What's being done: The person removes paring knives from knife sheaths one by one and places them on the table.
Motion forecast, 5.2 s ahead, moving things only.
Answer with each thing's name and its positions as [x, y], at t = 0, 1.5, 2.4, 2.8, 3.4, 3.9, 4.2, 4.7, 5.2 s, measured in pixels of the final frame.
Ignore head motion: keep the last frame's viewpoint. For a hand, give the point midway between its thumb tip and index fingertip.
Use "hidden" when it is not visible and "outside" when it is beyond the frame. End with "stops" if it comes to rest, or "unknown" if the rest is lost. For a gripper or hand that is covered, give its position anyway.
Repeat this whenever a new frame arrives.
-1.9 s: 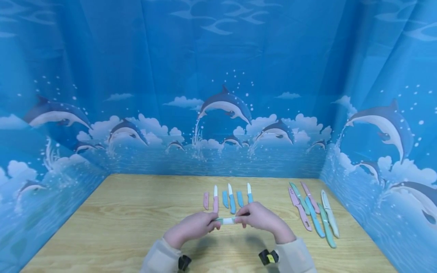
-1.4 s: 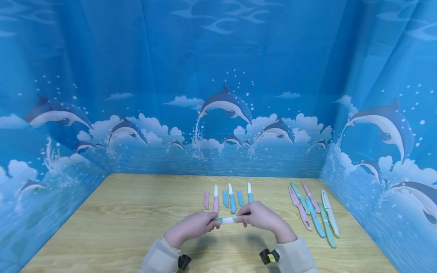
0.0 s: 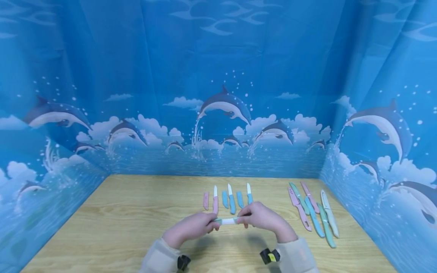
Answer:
green paring knife with white blade: [235, 221] [238, 208] [196, 195] [194, 200] [197, 199] stops
green knife sheath: [216, 221] [206, 213] [183, 204] [185, 203] stops
left hand: [219, 228] [208, 217] [186, 198] stops
right hand: [235, 222] [238, 211] [194, 198] [192, 202] [196, 200] [198, 197] [199, 196] [238, 185] [282, 196]

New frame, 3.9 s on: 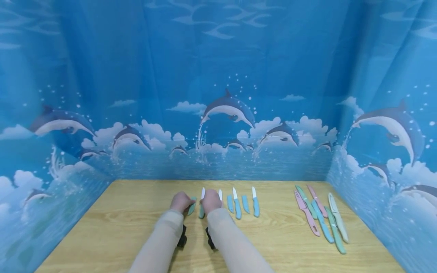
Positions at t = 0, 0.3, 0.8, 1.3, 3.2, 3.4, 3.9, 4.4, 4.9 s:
pink knife with dark blade: [307, 213] [307, 213] [307, 213] hidden hidden [287, 199] [244, 212] [233, 223] [235, 225]
pink slotted knife sheath: [300, 200] [300, 200] [300, 200] hidden hidden [276, 189] [230, 205] [221, 222] [224, 225]
left hand: [192, 204] [191, 205] [191, 205] [191, 204] [190, 200] [187, 188] [217, 196] [225, 222] [225, 233]
right hand: [202, 202] [203, 200] [243, 189] [288, 200] unknown

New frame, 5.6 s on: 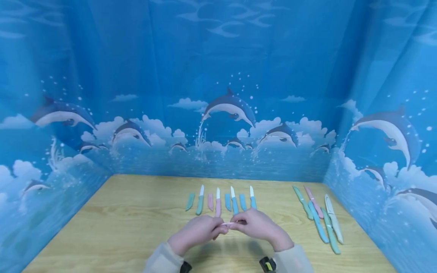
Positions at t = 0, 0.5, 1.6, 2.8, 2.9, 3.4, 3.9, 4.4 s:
right hand: [227, 229] [227, 231] [231, 229] [235, 228] stops

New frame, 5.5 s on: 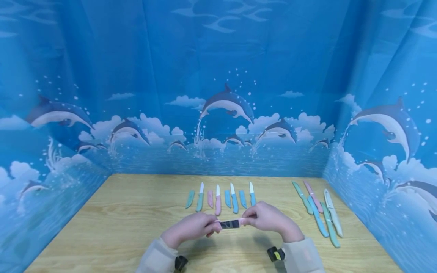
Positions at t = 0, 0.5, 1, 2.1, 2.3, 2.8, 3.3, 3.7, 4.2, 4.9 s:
pink knife with dark blade: [240, 223] [241, 223] [242, 223] [243, 222] [243, 222] [244, 222] [245, 222] [246, 222] [253, 216] [233, 200]
pink slotted knife sheath: [215, 226] [214, 227] [214, 226] [213, 226] [213, 226] [211, 225] [211, 226] [211, 225] [202, 218] [187, 207]
left hand: [218, 232] [216, 232] [217, 232] [216, 231] [215, 231] [214, 229] [214, 231] [213, 229] [206, 222] [194, 205]
right hand: [240, 224] [240, 224] [241, 224] [242, 224] [242, 223] [243, 223] [244, 224] [246, 223] [253, 217] [234, 203]

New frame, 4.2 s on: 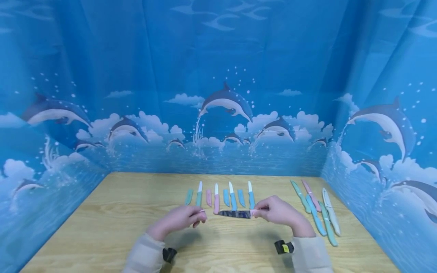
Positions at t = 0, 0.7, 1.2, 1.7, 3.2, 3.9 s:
pink knife with dark blade: [251, 215] [232, 198] [200, 191] [179, 194] [177, 199] [177, 199]
pink slotted knife sheath: [201, 216] [185, 205] [168, 195] [160, 201] [162, 203] [162, 203]
left hand: [204, 220] [192, 204] [178, 188] [162, 190] [163, 199] [162, 198]
right hand: [251, 215] [232, 202] [200, 195] [176, 199] [177, 201] [246, 181]

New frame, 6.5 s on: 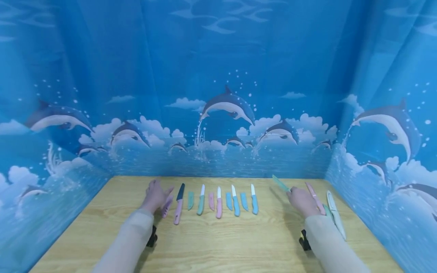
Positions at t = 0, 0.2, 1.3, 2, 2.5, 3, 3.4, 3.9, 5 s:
mint green knife with sheath: [289, 191] [279, 192] [232, 233] [231, 237] [231, 241] [231, 242] stops
left hand: [165, 182] [174, 179] [230, 230] [225, 246] [225, 250] stops
right hand: [290, 192] [279, 195] [233, 237] [232, 244] [231, 248] [232, 248] [233, 248] stops

